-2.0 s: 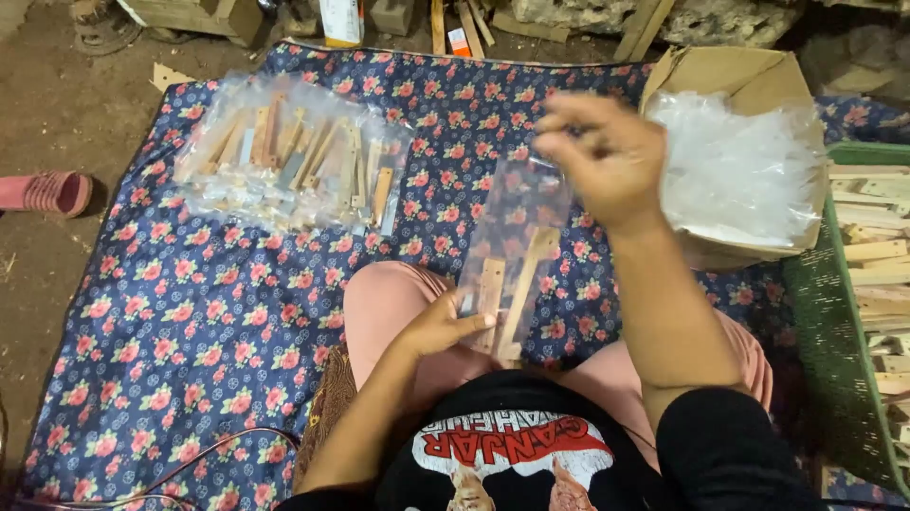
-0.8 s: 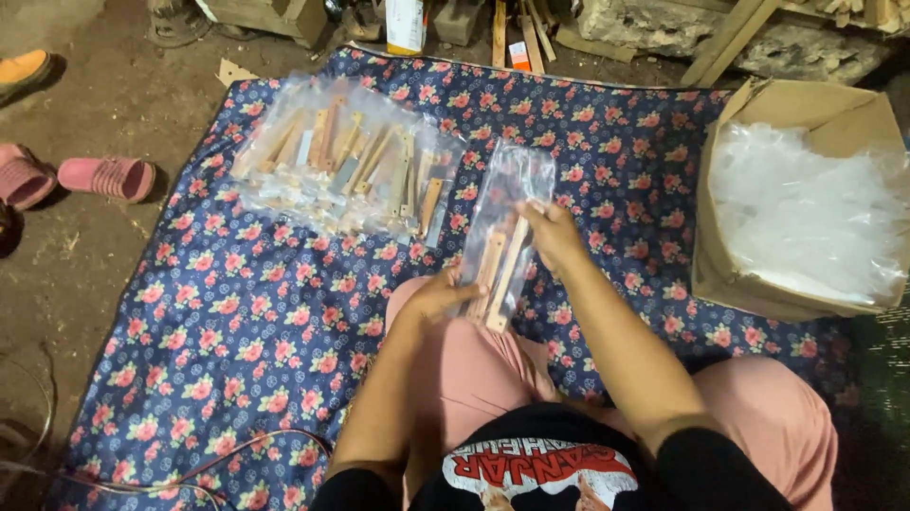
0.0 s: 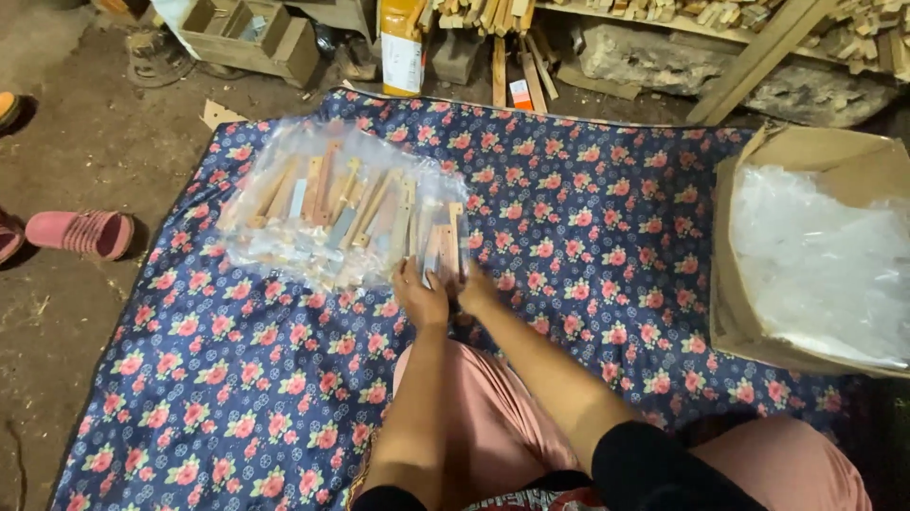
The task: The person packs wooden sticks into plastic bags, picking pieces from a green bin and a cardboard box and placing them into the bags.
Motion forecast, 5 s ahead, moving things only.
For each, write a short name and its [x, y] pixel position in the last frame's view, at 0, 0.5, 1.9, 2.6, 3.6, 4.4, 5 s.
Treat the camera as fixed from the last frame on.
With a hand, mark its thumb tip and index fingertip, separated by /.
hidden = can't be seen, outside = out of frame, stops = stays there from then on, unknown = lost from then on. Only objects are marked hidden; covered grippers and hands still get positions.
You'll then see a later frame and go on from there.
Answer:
clear plastic bag: hidden hidden hidden [676, 452] [684, 386] [618, 397] [613, 374]
left hand: [430, 272]/[415, 256] [437, 280]/[420, 261] [450, 271]/[436, 248] [681, 394]/[682, 396] [671, 366]/[669, 358] [637, 453]/[601, 408] [535, 313]/[538, 316]
right hand: [461, 290]/[469, 259] [503, 295]/[504, 274] [778, 197]/[772, 198] [671, 415]/[686, 417] [724, 380]/[725, 383] [659, 445]/[653, 445] [705, 429]/[697, 431]

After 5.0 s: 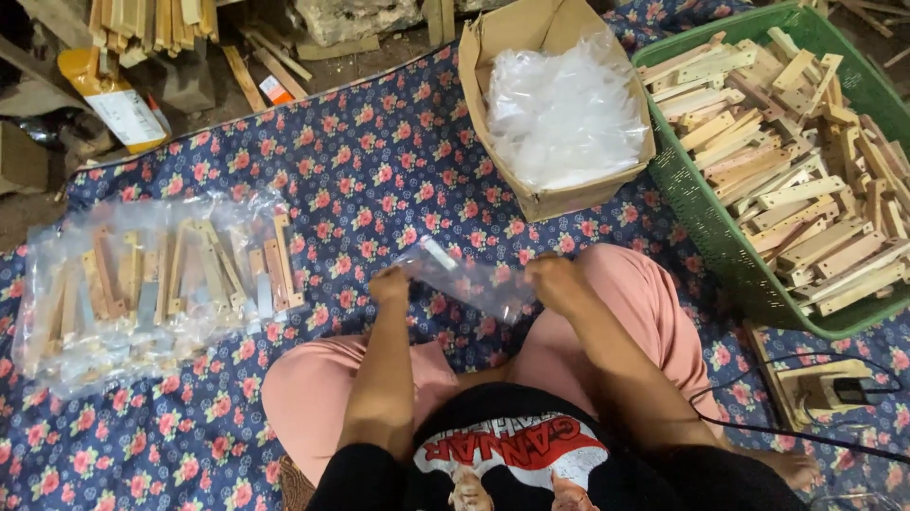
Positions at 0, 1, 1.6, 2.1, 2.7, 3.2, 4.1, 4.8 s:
clear plastic bag: [466, 280] [491, 249] [512, 247] [512, 251] [498, 257] [485, 276] [482, 298] [473, 304]
pair of wooden sticks: hidden hidden [848, 181] [743, 136] [859, 199] [550, 256] [515, 291] [492, 288]
left hand: [393, 268]/[397, 269] [515, 238]/[517, 233] [508, 242]/[509, 233] [508, 248]/[507, 238] [491, 253]/[494, 242] [471, 257]/[472, 253] [469, 263]/[470, 258] [474, 271]/[481, 271]
right hand: [532, 280]/[529, 284] [640, 195]/[645, 188] [797, 190]/[812, 192] [712, 159]/[735, 173] [846, 214]/[860, 214] [569, 280]/[575, 268] [518, 305]/[509, 276] [481, 305]/[485, 290]

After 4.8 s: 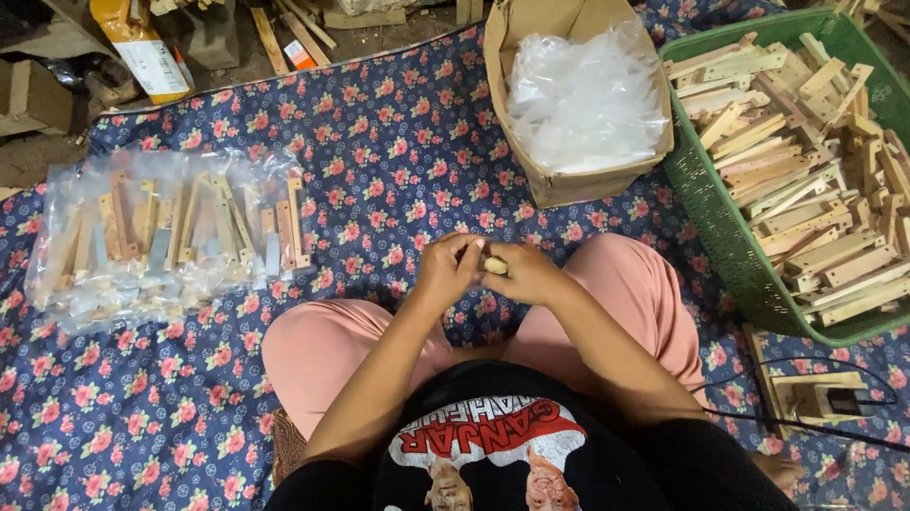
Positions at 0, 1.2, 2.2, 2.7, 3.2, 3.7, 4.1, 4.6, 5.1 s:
clear plastic bag: [473, 278] [443, 271] [438, 249] [405, 271] [360, 219] [193, 207] [185, 213] [203, 217] [203, 217]
pair of wooden sticks: [493, 265] [444, 292] [435, 254] [400, 270] [346, 248] [190, 216] [182, 218] [200, 220] [200, 220]
left hand: [477, 245]/[484, 246] [377, 294]/[467, 283] [434, 302]/[428, 277] [441, 308]/[404, 250] [392, 307]/[394, 293] [234, 253]/[239, 256] [192, 248]/[160, 263] [292, 268]/[266, 270] [363, 245]/[338, 230]
right hand: [482, 281]/[487, 267] [461, 162]/[464, 164] [453, 190]/[447, 181] [365, 242]/[362, 240] [298, 122]/[297, 100] [367, 212]/[358, 175] [450, 245]/[446, 220] [551, 174]/[552, 165] [574, 142]/[571, 143]

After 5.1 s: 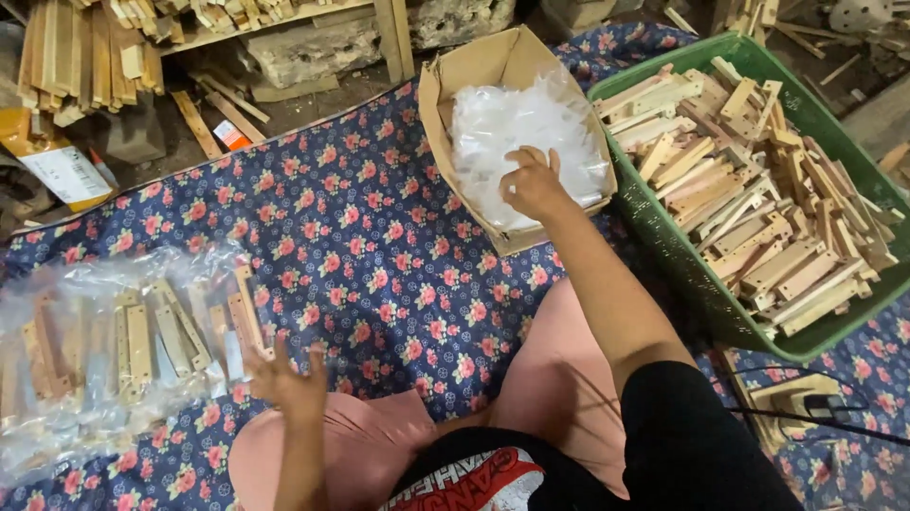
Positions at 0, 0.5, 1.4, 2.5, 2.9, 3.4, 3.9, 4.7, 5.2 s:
clear plastic bag: hidden [486, 176] [431, 247] [404, 336] [393, 350] [394, 352] [427, 365] [435, 346] [468, 323]
left hand: [314, 342]/[284, 333] [456, 261]/[434, 233] [386, 289]/[395, 273] [389, 343]/[395, 332] [392, 353]/[396, 353] [409, 365]/[407, 356] [404, 363]/[397, 349] [425, 330]/[420, 326] [450, 312]/[465, 294]
right hand: [508, 199]/[506, 200] [495, 164]/[491, 158] [542, 121]/[544, 121] [406, 364]/[393, 333] [406, 366]/[402, 375] [407, 376]/[408, 353] [431, 340]/[426, 331] [451, 371]/[447, 343] [718, 228]/[709, 219]

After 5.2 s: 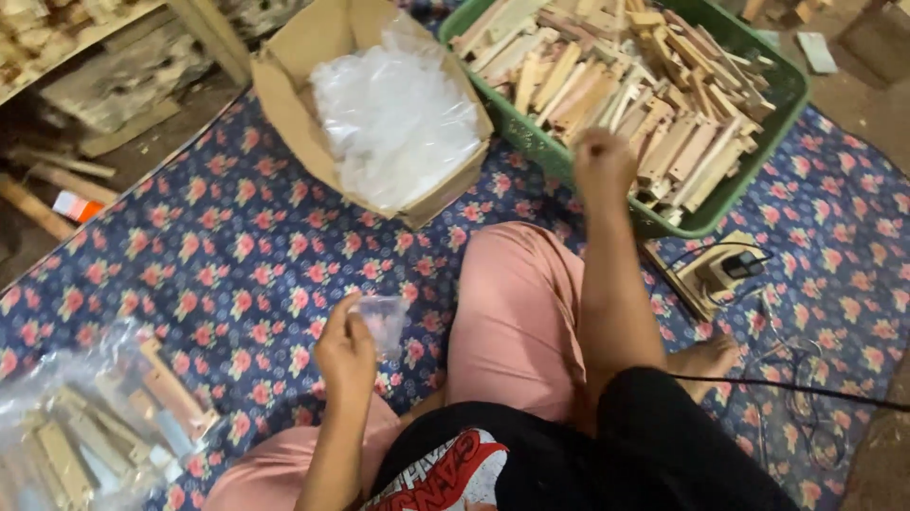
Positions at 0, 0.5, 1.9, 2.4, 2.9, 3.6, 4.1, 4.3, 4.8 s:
clear plastic bag: [378, 324] [385, 323] [356, 349] [273, 377] [294, 379] [271, 388] [292, 393] [304, 390] [305, 360]
pair of wooden sticks: hidden hidden [593, 121] [433, 218] [257, 383] [248, 396] [279, 380] [294, 378] [290, 361]
left hand: [357, 318]/[364, 295] [350, 323]/[354, 305] [325, 339]/[325, 328] [249, 367]/[254, 351] [270, 365]/[277, 356] [249, 358]/[258, 341] [278, 349]/[289, 335] [287, 345]/[294, 332] [247, 383]/[240, 354]
right hand: [590, 144]/[580, 138] [626, 140]/[626, 153] [593, 157]/[617, 158] [477, 221]/[471, 208] [312, 340]/[303, 330] [330, 340]/[315, 323] [312, 351]/[326, 346] [316, 346]/[323, 342] [325, 322]/[306, 324]

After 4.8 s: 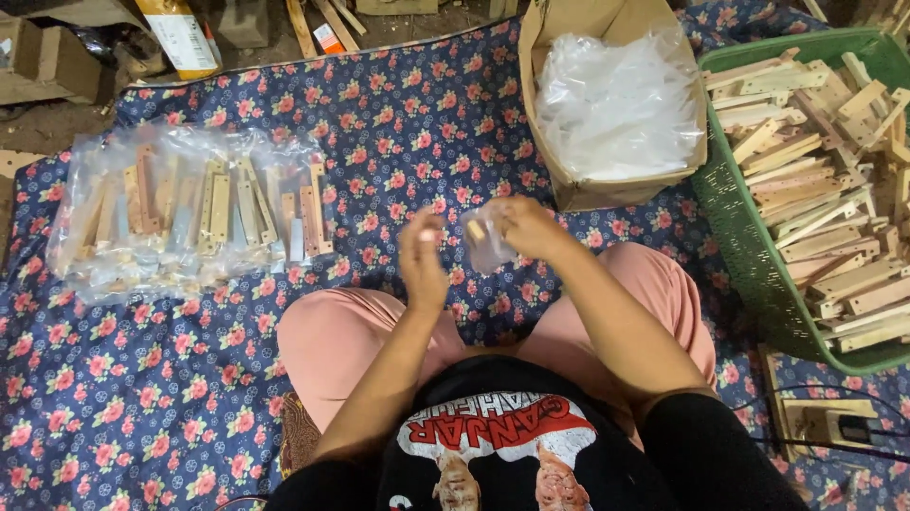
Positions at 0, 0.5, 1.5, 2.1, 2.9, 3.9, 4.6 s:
clear plastic bag: [486, 238] [470, 220] [422, 225] [357, 236] [230, 202] [216, 190] [216, 190]
pair of wooden sticks: [476, 231] [453, 231] [416, 252] [366, 255] [237, 208] [215, 196] [215, 196]
left hand: [427, 229]/[434, 204] [393, 253]/[387, 249] [381, 282]/[367, 264] [351, 300]/[332, 277] [236, 249]/[227, 254] [298, 223]/[242, 224] [469, 269]/[428, 229]
right hand: [501, 225]/[484, 218] [534, 185]/[525, 182] [503, 194]/[521, 201] [401, 144]/[407, 144] [256, 214]/[271, 175] [605, 117]/[607, 114] [639, 115]/[639, 113]

